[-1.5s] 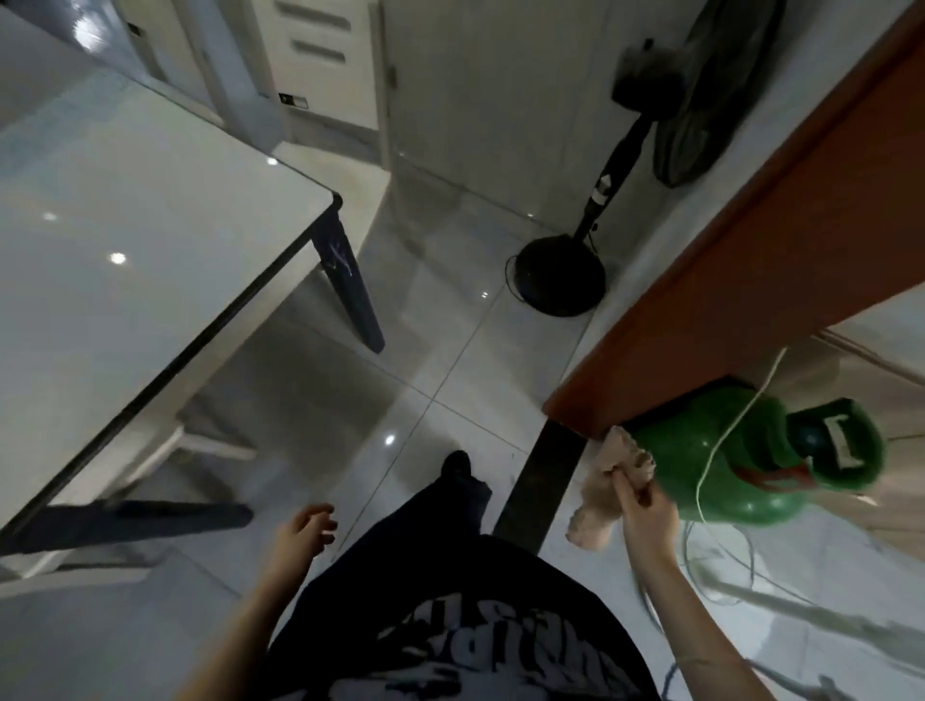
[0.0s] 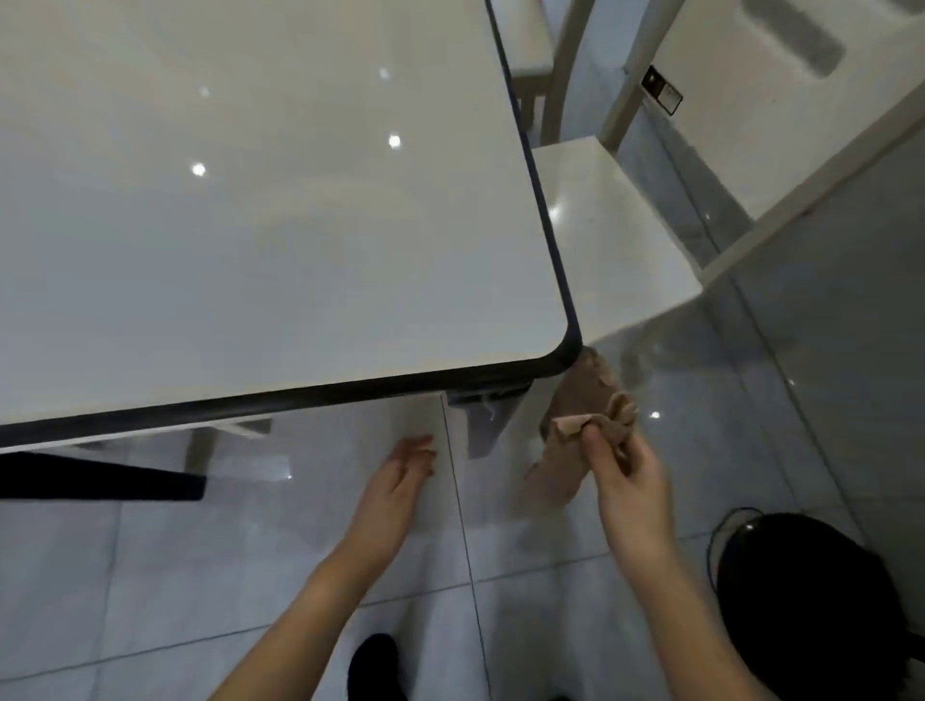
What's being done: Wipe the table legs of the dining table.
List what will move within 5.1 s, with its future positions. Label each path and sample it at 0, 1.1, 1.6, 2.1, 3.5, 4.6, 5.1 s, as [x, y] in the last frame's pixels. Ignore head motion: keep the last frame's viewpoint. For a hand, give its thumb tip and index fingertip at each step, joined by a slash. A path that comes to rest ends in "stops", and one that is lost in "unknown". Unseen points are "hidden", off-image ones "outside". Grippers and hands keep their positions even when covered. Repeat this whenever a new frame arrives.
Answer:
brown cleaning cloth: [581, 422] [517, 411] [514, 405] [526, 390] [524, 400] [541, 384] [543, 383]
left hand: [429, 456]/[439, 443] [476, 351]/[475, 348] [478, 348]/[479, 351] [490, 385]/[481, 359] [476, 380]/[478, 373] [479, 372]/[476, 316] unknown
right hand: [586, 434]/[582, 414] [496, 407]/[518, 391] [489, 403]/[532, 383] [501, 394]/[537, 358] [496, 411]/[538, 360] [536, 392]/[533, 354] unknown

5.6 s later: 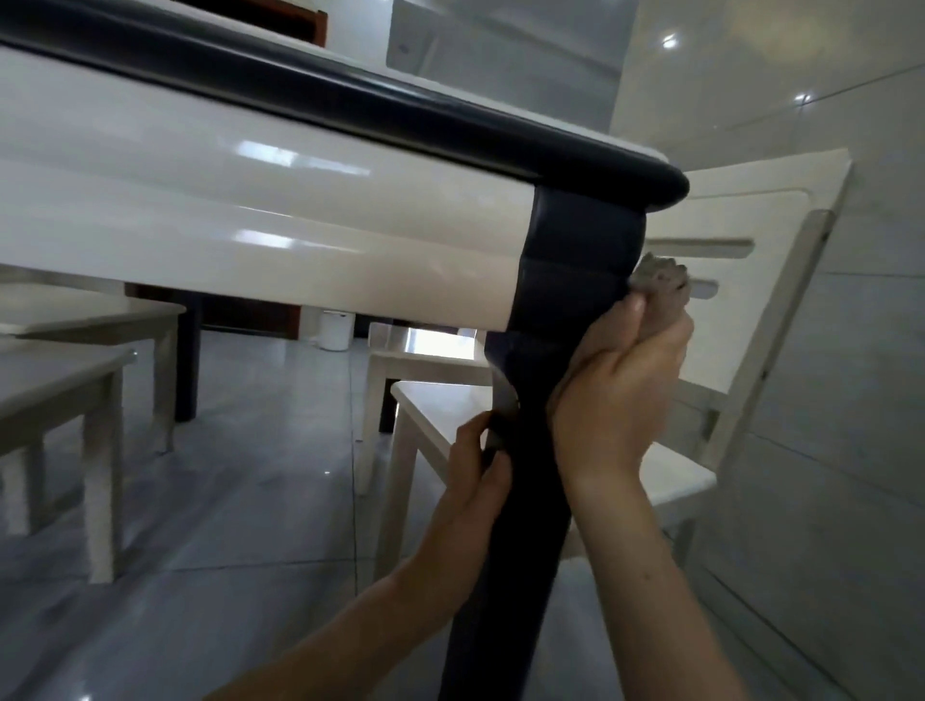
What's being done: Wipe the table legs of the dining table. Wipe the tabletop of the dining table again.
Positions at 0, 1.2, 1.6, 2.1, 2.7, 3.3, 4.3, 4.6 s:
brown cleaning cloth: [636, 311] [533, 591] [528, 656] outside [549, 573] outside hidden hidden
left hand: [505, 439]/[513, 430] [492, 431]/[505, 408] [478, 419]/[497, 396] [489, 427]/[501, 410] [475, 427]/[490, 408] [501, 459]/[505, 441] unknown
right hand: [630, 306]/[629, 300] [507, 568]/[579, 528] [505, 643]/[549, 601] outside [535, 580]/[561, 530] [564, 678]/[549, 643] unknown

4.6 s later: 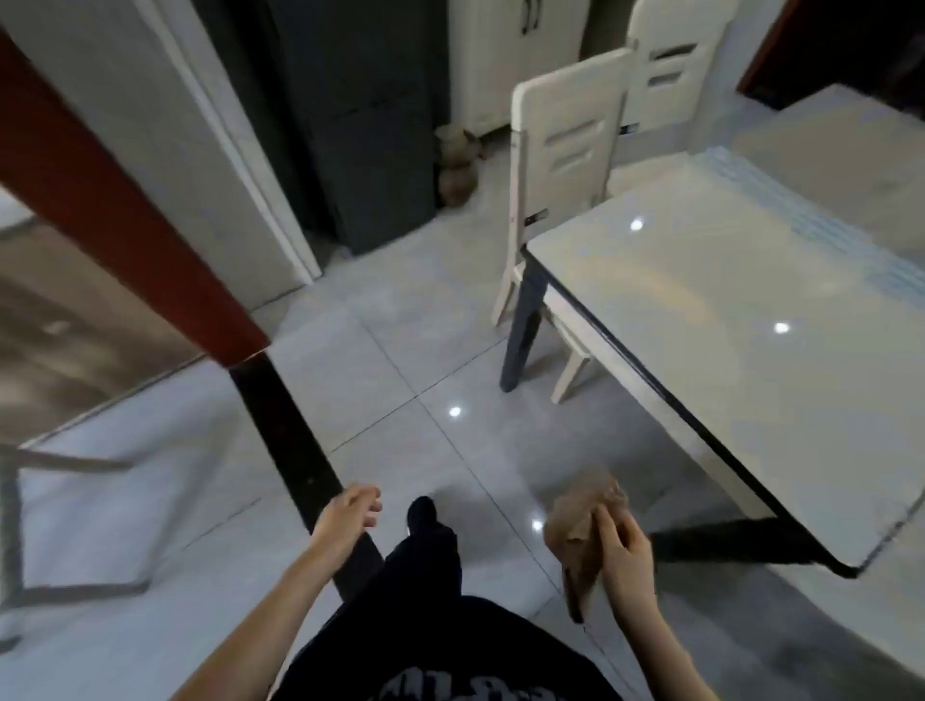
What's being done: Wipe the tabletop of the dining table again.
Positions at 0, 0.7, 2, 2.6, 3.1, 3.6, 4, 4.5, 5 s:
brown cleaning cloth: [581, 532] [450, 312] [499, 77] [588, 26] outside outside outside outside [880, 10]
left hand: [375, 493]/[384, 500] [224, 349]/[239, 352] [386, 44]/[394, 47] [495, 10]/[501, 12] outside outside outside outside outside
right hand: [595, 516]/[583, 525] [464, 294]/[462, 305] [511, 69]/[503, 78] [600, 20]/[594, 25] outside outside outside outside [890, 9]/[878, 10]

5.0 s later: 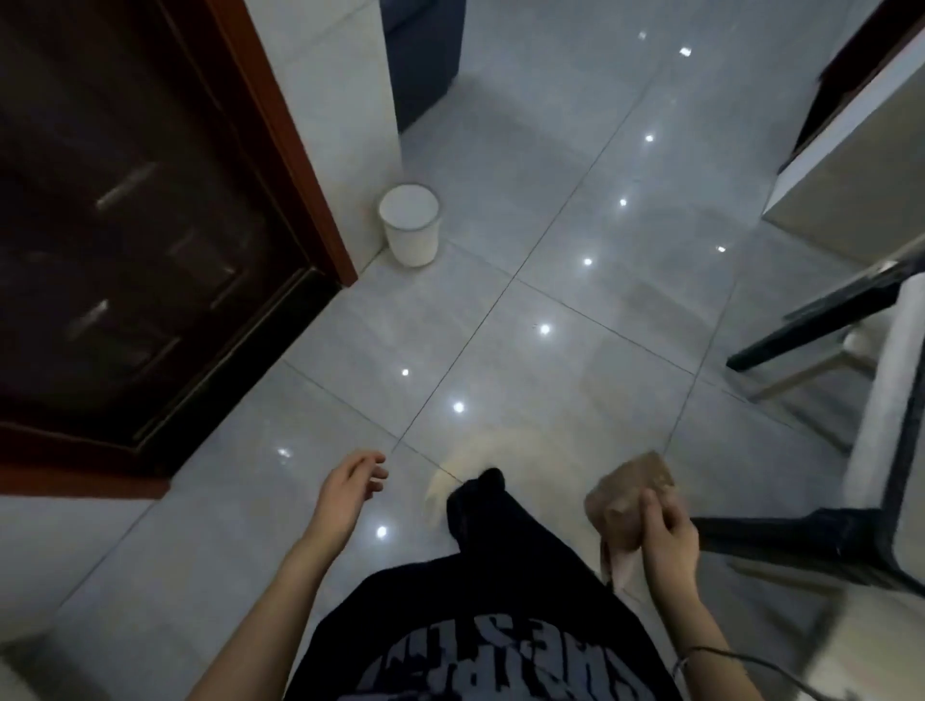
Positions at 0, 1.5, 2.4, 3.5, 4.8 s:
brown cleaning cloth: [624, 506] [911, 277] outside outside outside
left hand: [371, 460]/[387, 465] [790, 130]/[799, 138] outside outside outside
right hand: [646, 493]/[637, 514] outside/[922, 279] outside outside outside

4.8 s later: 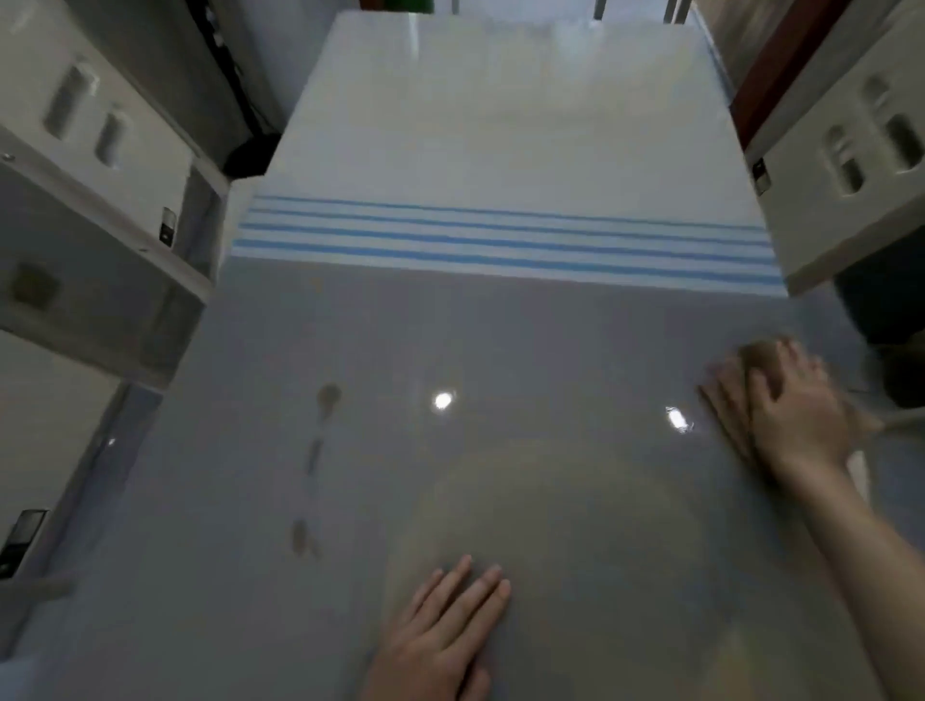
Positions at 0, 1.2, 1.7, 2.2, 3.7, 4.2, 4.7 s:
brown cleaning cloth: [759, 397] [834, 612] outside [629, 678] [256, 329] [394, 325] [458, 584]
left hand: [476, 661]/[506, 591] [480, 654]/[505, 581] [477, 661]/[500, 586] [203, 635]/[204, 565] [200, 634]/[200, 557] [197, 633]/[193, 558] [183, 634]/[188, 560]
right hand: [753, 368]/[773, 343] [825, 577]/[829, 527] outside/[656, 673] [606, 651]/[628, 589] [217, 322]/[230, 288] [363, 314]/[387, 281] [422, 575]/[439, 515]

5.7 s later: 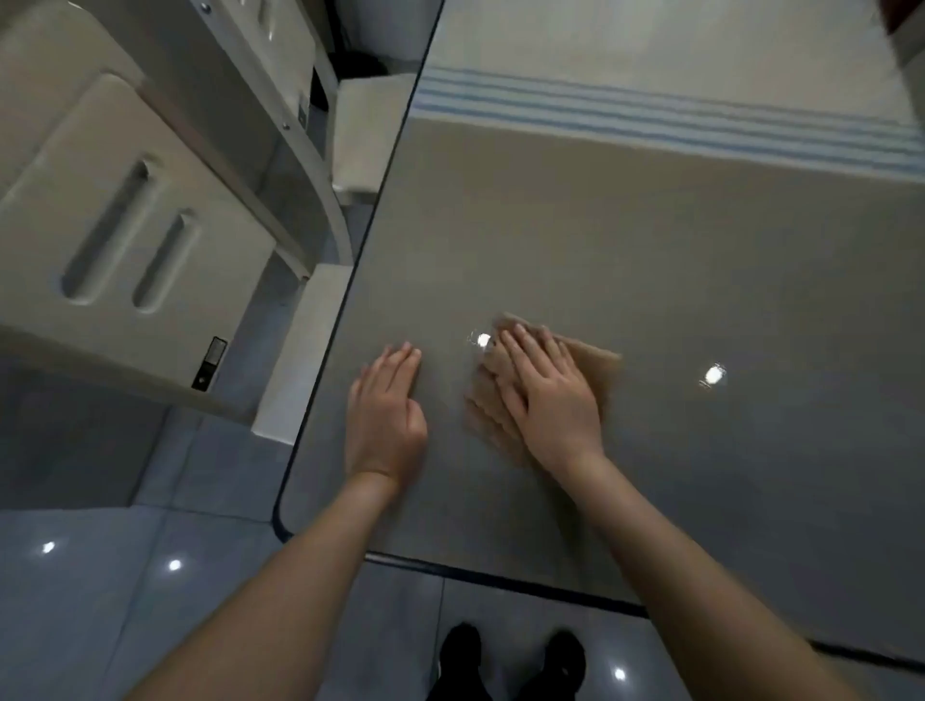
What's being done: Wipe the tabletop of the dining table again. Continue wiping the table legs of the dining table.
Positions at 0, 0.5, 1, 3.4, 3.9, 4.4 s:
brown cleaning cloth: [535, 387] [654, 599] outside hidden hidden [358, 587]
left hand: [407, 404]/[415, 354] [387, 473]/[397, 435] outside [351, 515]/[380, 475] [365, 480]/[383, 463] [374, 431]/[372, 457]
right hand: [507, 377]/[511, 339] [633, 564]/[617, 528] outside unknown

